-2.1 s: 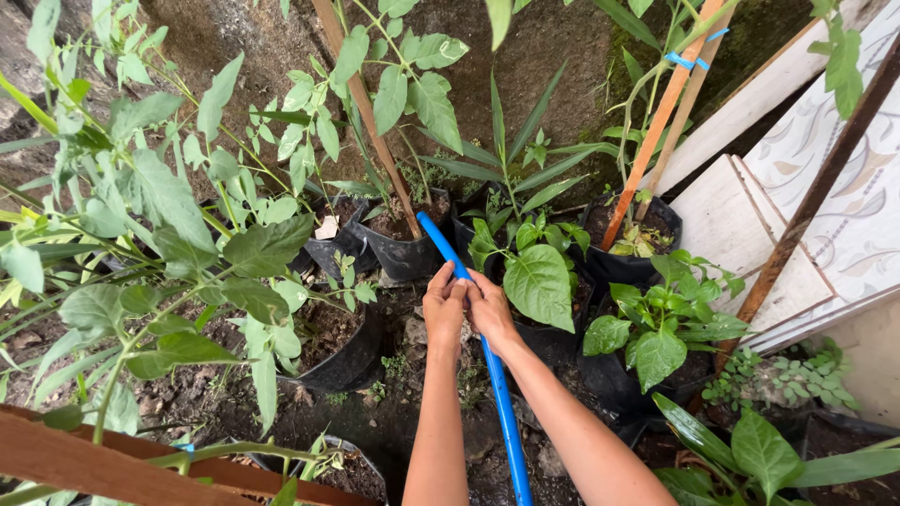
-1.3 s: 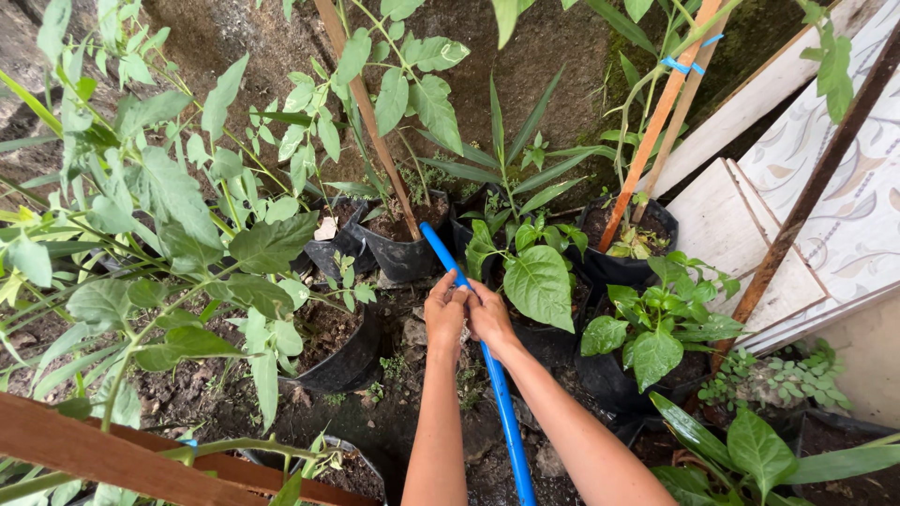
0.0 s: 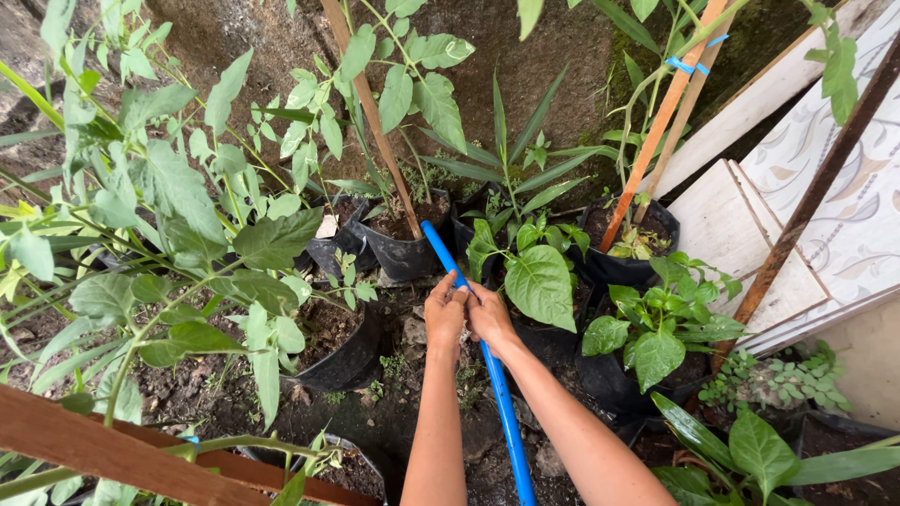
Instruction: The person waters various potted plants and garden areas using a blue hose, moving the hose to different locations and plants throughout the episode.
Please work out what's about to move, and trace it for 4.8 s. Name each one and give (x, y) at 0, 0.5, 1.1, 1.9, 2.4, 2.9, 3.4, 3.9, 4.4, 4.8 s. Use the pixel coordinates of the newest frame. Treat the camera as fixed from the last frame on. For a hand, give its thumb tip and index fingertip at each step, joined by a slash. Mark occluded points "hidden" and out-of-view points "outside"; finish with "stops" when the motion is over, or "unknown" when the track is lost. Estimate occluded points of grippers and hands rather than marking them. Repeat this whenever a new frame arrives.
blue garden hose: (491, 357) (493, 358) (492, 359) (525, 357) (524, 357) (520, 354) (516, 355) (516, 352) (517, 348) (509, 345)
left hand: (464, 290)/(454, 272) (465, 290)/(455, 271) (451, 285)/(441, 269) (408, 294)/(383, 287) (383, 264)/(376, 248) (341, 279)/(327, 267) (358, 269)/(324, 252) (336, 293)/(341, 296) (340, 308)/(348, 301) (326, 307)/(343, 299)
right hand: (466, 292)/(457, 279) (468, 293)/(460, 279) (464, 291)/(458, 278) (472, 302)/(464, 304) (470, 304)/(461, 297) (467, 297)/(457, 291) (456, 305)/(450, 296) (465, 296)/(459, 287) stops

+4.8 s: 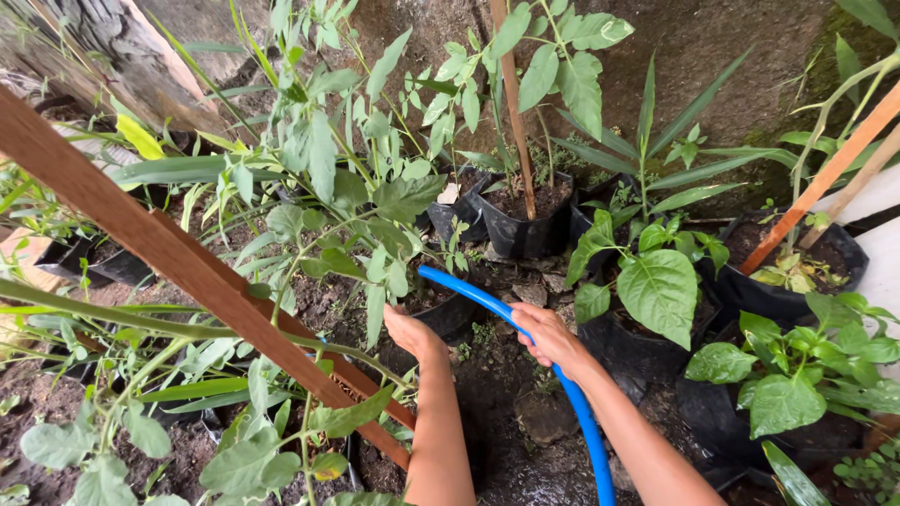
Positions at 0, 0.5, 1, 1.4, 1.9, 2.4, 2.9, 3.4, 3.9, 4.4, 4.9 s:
blue garden hose: (558, 371) (542, 365) (532, 365) (526, 369) (522, 375) (519, 389) (512, 396) (513, 399) (515, 401) (525, 393) (550, 365)
left hand: (383, 306)/(398, 302) (386, 300)/(388, 292) (383, 304)/(390, 295) (394, 307)/(403, 307) (436, 293)/(437, 293) (426, 299)/(423, 298) (449, 308)/(439, 307) (442, 309)/(434, 312) (437, 308)/(435, 309) (436, 308)/(432, 313) (486, 287)/(482, 279)
right hand: (516, 314)/(510, 305) (502, 308)/(491, 301) (490, 307)/(482, 300) (482, 310)/(473, 302) (476, 320)/(468, 316) (474, 347)/(465, 320) (468, 347)/(464, 324) (467, 353)/(462, 329) (470, 354)/(464, 327) (476, 352)/(467, 332) (512, 316)/(507, 300)

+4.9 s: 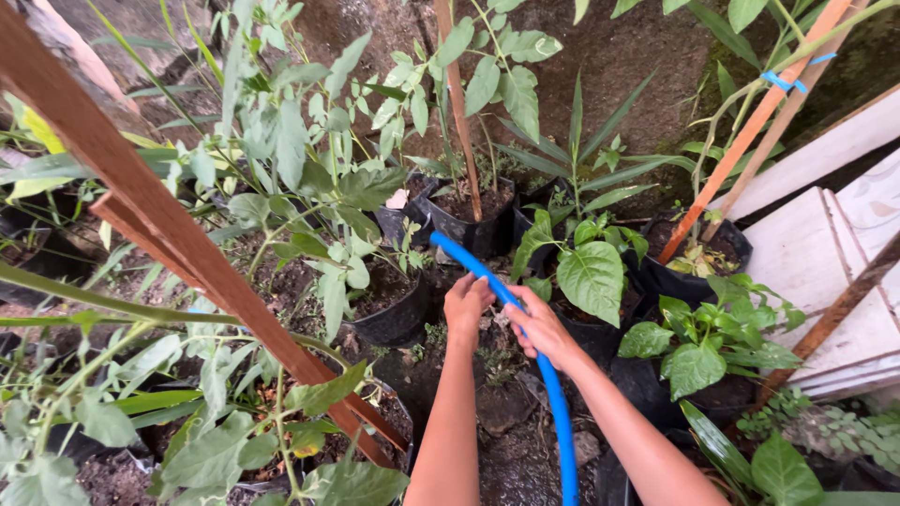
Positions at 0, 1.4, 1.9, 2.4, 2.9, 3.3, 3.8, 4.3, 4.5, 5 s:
blue garden hose: (541, 358) (492, 354) (495, 354) (485, 356) (486, 372) (491, 359) (496, 362) (489, 363) (463, 322) (474, 370)
left hand: (482, 279)/(478, 272) (489, 280)/(477, 263) (490, 290)/(479, 268) (481, 290)/(472, 267) (475, 295)/(462, 270) (479, 292)/(466, 264) (478, 289)/(466, 258) (477, 289)/(463, 263) (458, 288)/(444, 264) (448, 308)/(449, 305)
right hand: (506, 308)/(502, 293) (481, 292)/(498, 266) (486, 295)/(494, 270) (475, 312)/(486, 276) (471, 320)/(483, 286) (480, 299)/(485, 262) (482, 296)/(484, 259) (473, 302)/(484, 265) (457, 333)/(471, 293) (458, 322)/(463, 290)

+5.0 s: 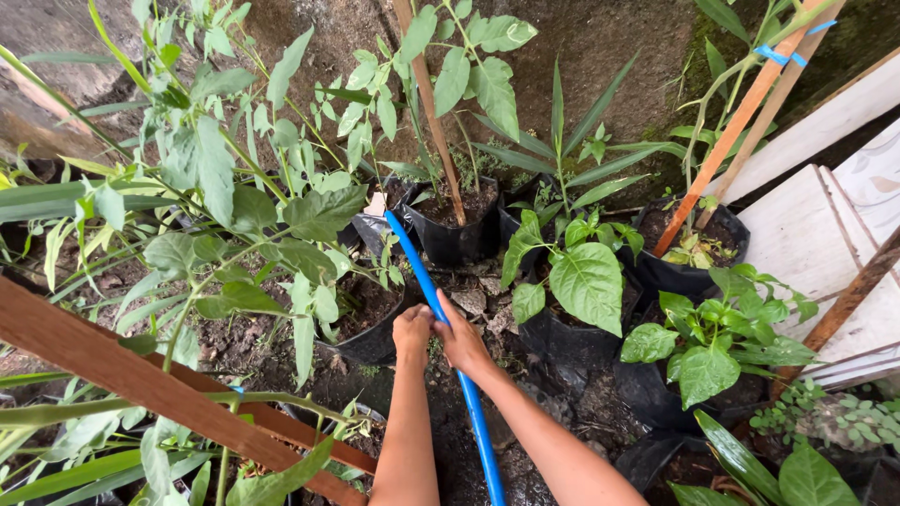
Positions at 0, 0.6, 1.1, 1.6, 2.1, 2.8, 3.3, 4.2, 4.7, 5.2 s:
blue garden hose: (461, 372) (463, 358) (469, 378) (478, 385) (480, 384) (476, 379) (471, 370) (470, 323) (511, 338) (548, 335)
left hand: (427, 308)/(429, 304) (433, 312)/(444, 319) (440, 319)/(438, 319) (446, 320)/(444, 315) (450, 320)/(443, 311) (446, 319)/(436, 308) (445, 299)/(433, 294) (451, 261)/(447, 255) (482, 270)/(477, 268) (534, 286)/(521, 268)
right hand: (439, 324)/(441, 288) (437, 296)/(439, 274) (453, 325)/(466, 296) (456, 338)/(452, 322) (456, 339)/(454, 321) (454, 342)/(450, 322) (451, 343)/(451, 319) (467, 343)/(471, 311) (501, 277)/(494, 278) (522, 252)/(515, 242)

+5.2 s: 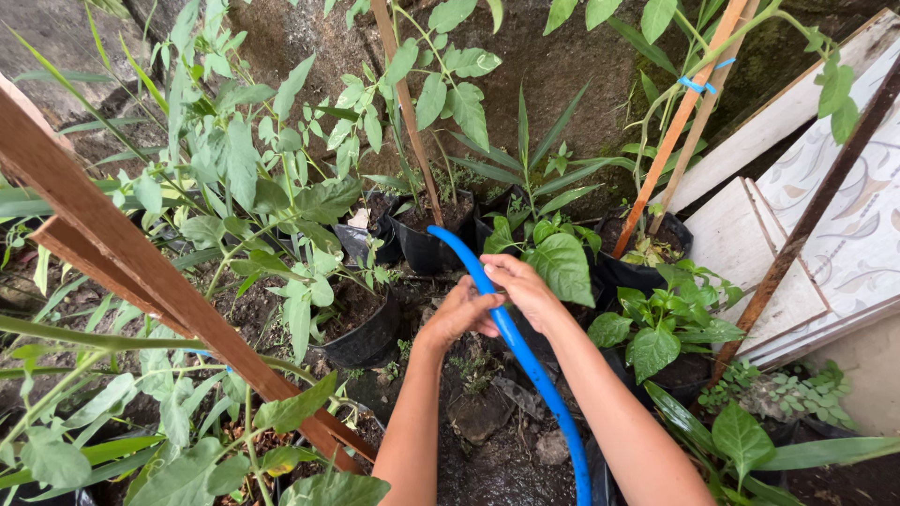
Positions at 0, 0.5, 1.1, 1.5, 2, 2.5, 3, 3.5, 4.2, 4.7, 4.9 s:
blue garden hose: (517, 343) (549, 331) (572, 326) (569, 326) (529, 329) (530, 331) (519, 327) (508, 332) stops
left hand: (502, 298)/(488, 283) (534, 284)/(514, 260) (508, 267)/(517, 281) (496, 272)/(497, 263) (487, 276)/(485, 256) (481, 279)/(469, 253) (477, 283)/(466, 258) (466, 287)/(456, 264) (467, 292)/(456, 269) stops
right hand: (488, 267)/(481, 259) (505, 251)/(505, 240) (531, 241)/(526, 230) (532, 240)/(526, 223) (490, 249)/(490, 228) (492, 249)/(491, 229) (478, 248)/(477, 227) (463, 254)/(461, 232) (460, 252)/(457, 233) stops

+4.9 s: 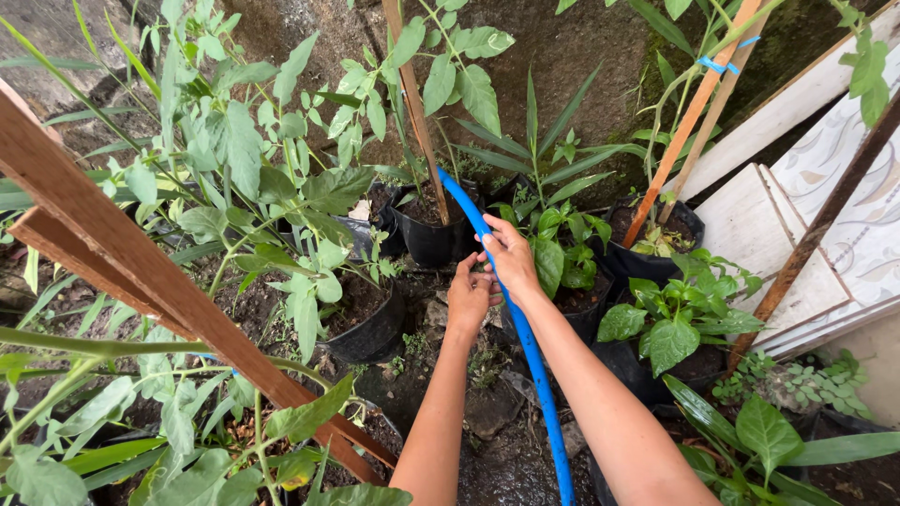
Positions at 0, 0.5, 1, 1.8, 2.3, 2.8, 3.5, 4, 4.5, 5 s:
blue garden hose: (523, 327) (529, 327) (541, 328) (577, 324) (617, 324) (641, 324) (620, 320) (627, 306) (610, 311) (594, 318)
left hand: (485, 278)/(476, 254) (484, 271)/(473, 250) (492, 265)/(482, 245) (508, 258)/(501, 238) (511, 262)/(505, 241) (501, 274)/(494, 255) (497, 268)/(491, 251) (462, 223)/(464, 210) (470, 218)/(448, 210) (460, 222)/(436, 210)
right hand: (486, 238)/(485, 218) (492, 237)/(493, 216) (504, 236)/(505, 214) (534, 232)/(534, 206) (578, 228)/(579, 205) (576, 233)/(566, 214) (531, 248)/(511, 227) (541, 226)/(529, 214) (533, 239)/(520, 222) (513, 245)/(501, 225)

